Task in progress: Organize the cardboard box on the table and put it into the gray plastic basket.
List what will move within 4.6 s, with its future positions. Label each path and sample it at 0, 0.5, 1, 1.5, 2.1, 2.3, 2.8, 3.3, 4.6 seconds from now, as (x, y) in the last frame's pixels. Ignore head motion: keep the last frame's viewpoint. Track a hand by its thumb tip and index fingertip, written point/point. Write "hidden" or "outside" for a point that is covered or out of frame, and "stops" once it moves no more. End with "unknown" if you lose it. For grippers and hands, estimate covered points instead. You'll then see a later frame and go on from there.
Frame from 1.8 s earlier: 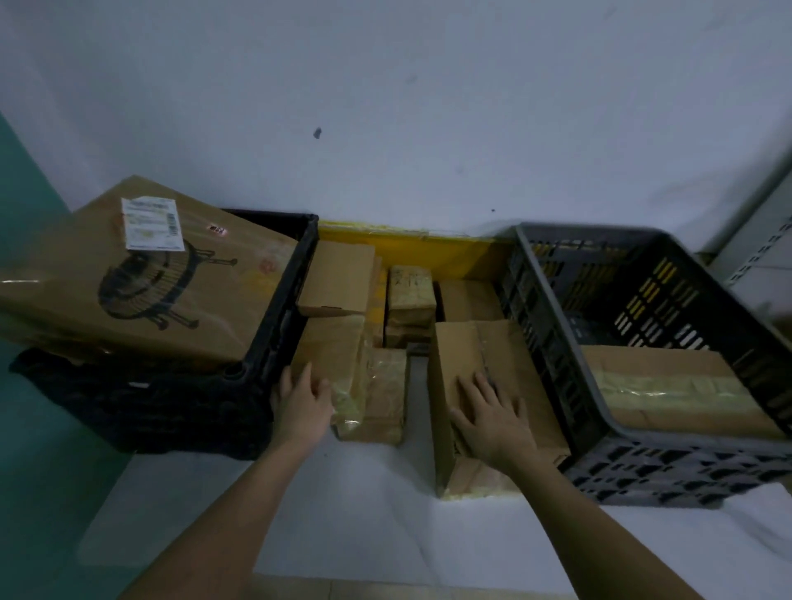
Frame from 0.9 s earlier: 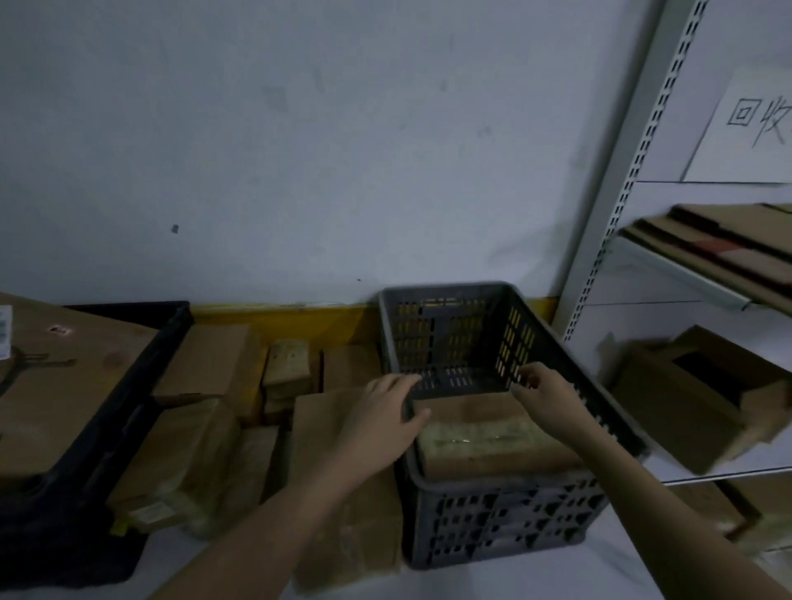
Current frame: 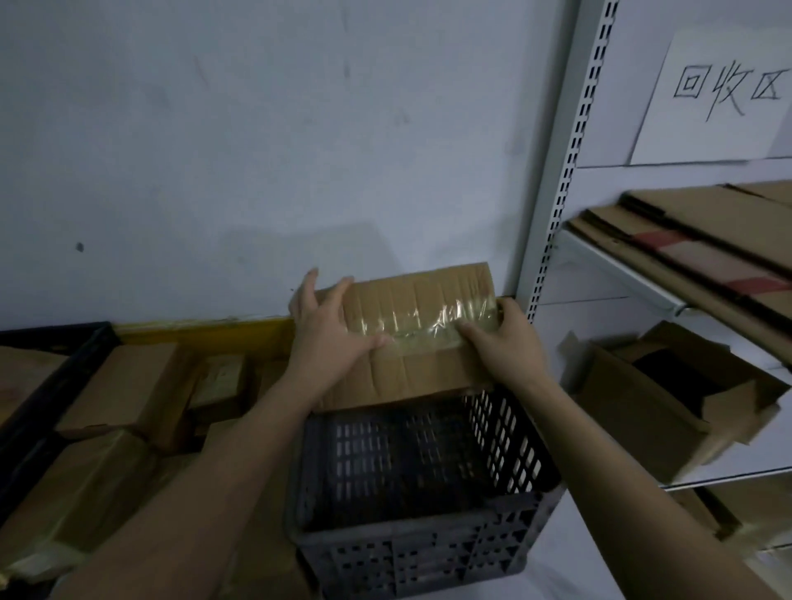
large taped cardboard box with red characters: (406, 336) (377, 280) (304, 283) (125, 293) outside outside outside outside (31, 562)
left hand: (389, 332)/(350, 274) (328, 291)/(295, 250) (227, 261)/(196, 250) outside/(28, 311) outside outside outside outside outside
right hand: (456, 317)/(479, 308) (456, 299)/(480, 269) (409, 279)/(417, 234) (310, 243)/(293, 217) outside outside outside/(111, 598) outside outside/(26, 460)

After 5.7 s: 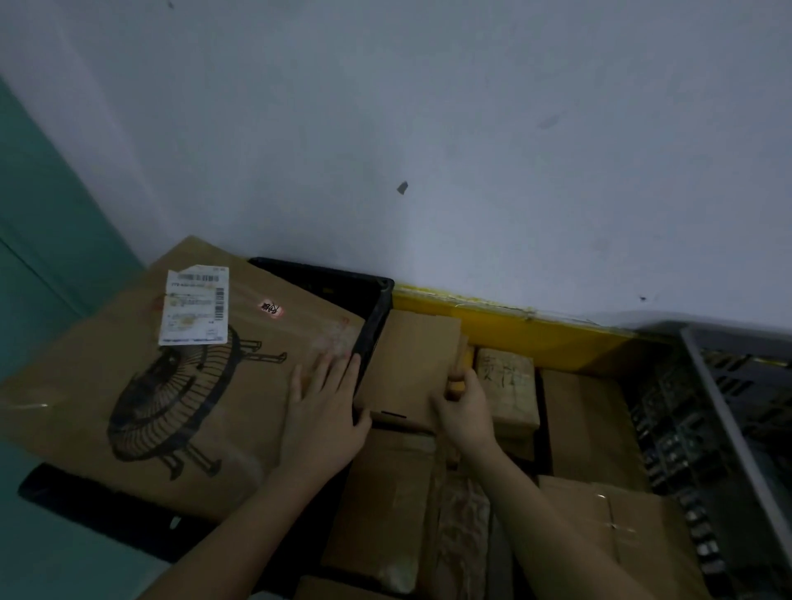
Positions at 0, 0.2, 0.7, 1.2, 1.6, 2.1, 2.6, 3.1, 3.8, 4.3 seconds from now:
small flat cardboard box with white label: (410, 367) (409, 365) (428, 371) (392, 345) (388, 392) (371, 504) (528, 494) outside outside (705, 468)
left hand: (369, 403)/(353, 347) (369, 400)/(353, 346) (373, 390)/(376, 367) (420, 372)/(402, 363) (341, 397)/(345, 362) (301, 441)/(272, 339) (475, 417)/(468, 395) (774, 427)/(725, 396) outside/(754, 428) (777, 486)/(746, 401)
right hand: (434, 388)/(445, 380) (434, 385)/(448, 377) (460, 391)/(480, 373) (405, 432)/(423, 394) (452, 439)/(492, 392) (496, 533)/(507, 470) (673, 541)/(734, 475) outside outside (756, 519)/(758, 503)

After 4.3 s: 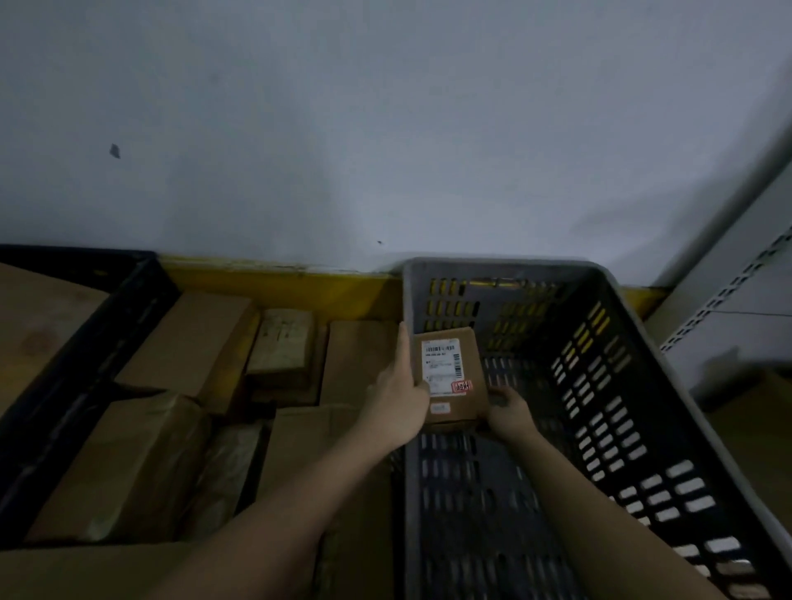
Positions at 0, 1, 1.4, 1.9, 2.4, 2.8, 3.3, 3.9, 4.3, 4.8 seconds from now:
small flat cardboard box with white label: (448, 379) (445, 391) stops
second small flat cardboard box with white label: (186, 343) (186, 343) (186, 343) (186, 343) (186, 343) (186, 343) (172, 341) (161, 331) (180, 314) (128, 323)
left hand: (432, 374)/(406, 312) (425, 375)/(403, 314) (423, 373)/(404, 319) (380, 363)/(368, 349) (171, 391)/(175, 362) (58, 389)/(64, 347) (50, 393)/(40, 341) (48, 395)/(38, 343) (57, 386)/(82, 338) (147, 343)/(172, 336)
right hand: (476, 409)/(484, 398) (469, 410)/(476, 410) (470, 368)/(471, 361) (408, 351)/(415, 331) (250, 394)/(271, 362) (184, 378)/(207, 375) (176, 364)/(195, 372) (174, 350)/(195, 331) (179, 329)/(219, 307) (163, 401)/(143, 349)

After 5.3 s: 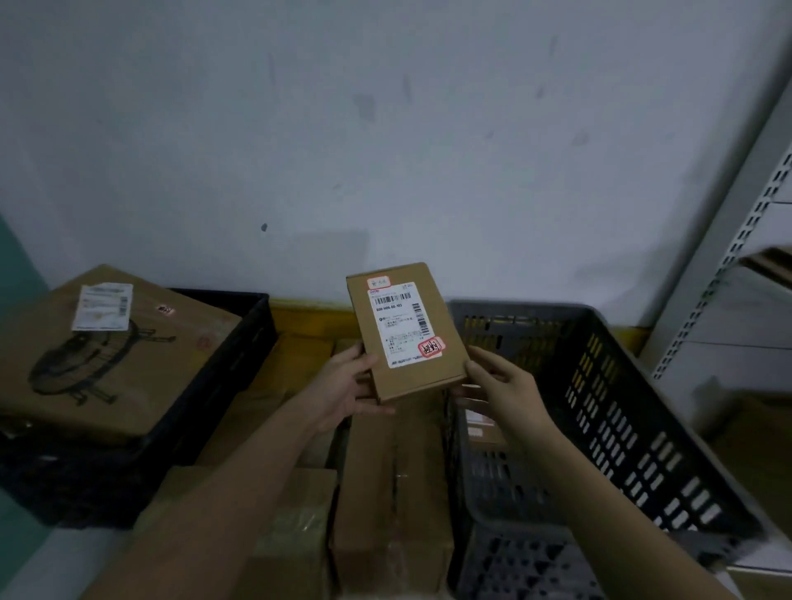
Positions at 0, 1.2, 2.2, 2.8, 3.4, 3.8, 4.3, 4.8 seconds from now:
second small flat cardboard box with white label: (406, 330) (536, 400) (532, 420) (533, 397) (534, 407) stops
left hand: (381, 357)/(387, 341) (481, 375)/(465, 346) (483, 378)/(468, 355) (499, 376)/(473, 345) (412, 392)/(396, 377) (318, 382)/(309, 370) (275, 395)/(271, 373) (282, 413)/(268, 387)
right hand: (469, 365)/(469, 349) (575, 413)/(579, 411) (520, 446)/(534, 426) (525, 397)/(529, 393) (426, 372)/(426, 371) (349, 369)/(355, 366) (297, 377)/(297, 386) (309, 392)/(307, 401)

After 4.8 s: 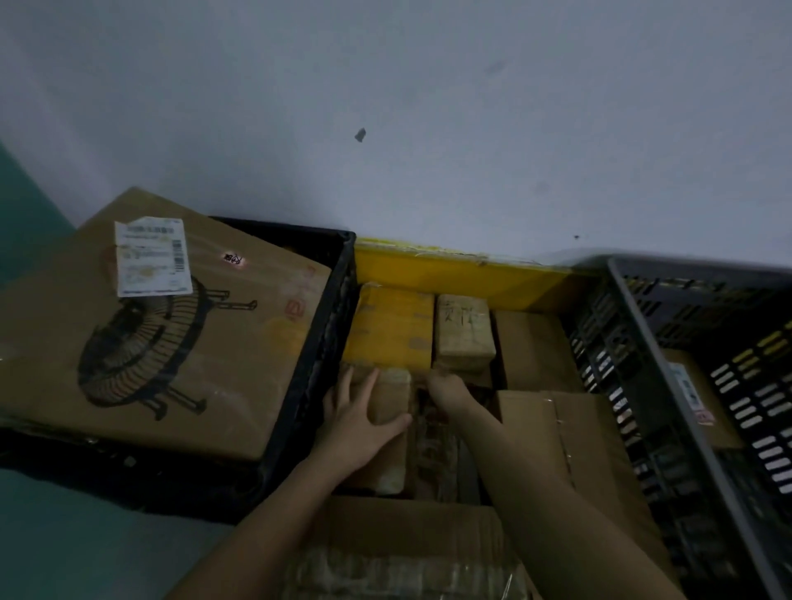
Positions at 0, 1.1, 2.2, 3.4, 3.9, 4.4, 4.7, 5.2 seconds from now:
yellow taped box: (390, 329) (384, 324) (381, 317) (387, 320) (431, 273) (576, 247) (664, 269) outside
left hand: (412, 413)/(376, 367) (326, 352)/(323, 303) (326, 352)/(322, 302) (338, 349)/(323, 307) (343, 278)/(353, 290) (576, 315)/(538, 270) (630, 326)/(530, 299) outside/(764, 304)
right hand: (424, 371)/(420, 381) (412, 348)/(424, 347) (418, 316)/(434, 313) (411, 302)/(440, 313) (493, 275)/(495, 284) (641, 291)/(636, 262) (754, 332)/(724, 313) outside

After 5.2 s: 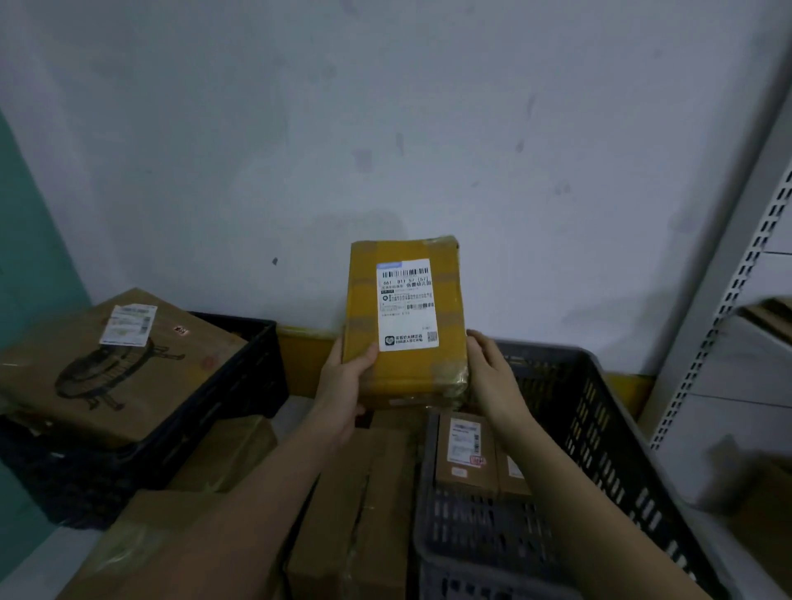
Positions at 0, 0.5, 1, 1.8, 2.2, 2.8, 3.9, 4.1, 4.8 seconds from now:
yellow taped box: (405, 322) (510, 320) (505, 416) (479, 424) (480, 423) (471, 422) stops
medium brown box wrapped in clear tape: (226, 454) (226, 454) (226, 454) (226, 454) (226, 454) (226, 454) (229, 451) (228, 449) (263, 370)
left hand: (379, 344)/(366, 324) (437, 334)/(431, 330) (447, 451)/(435, 398) (450, 450)/(437, 396) (450, 450)/(437, 396) (400, 444)/(387, 418) (174, 447)/(186, 418) (174, 448)/(186, 418) (224, 381)/(242, 367)
right hand: (468, 335)/(461, 330) (533, 358)/(544, 345) (529, 420)/(548, 410) (499, 439)/(512, 424) (494, 434)/(503, 411) (420, 363)/(414, 364) (208, 448)/(219, 470) (210, 443)/(219, 467) (243, 365)/(309, 368)

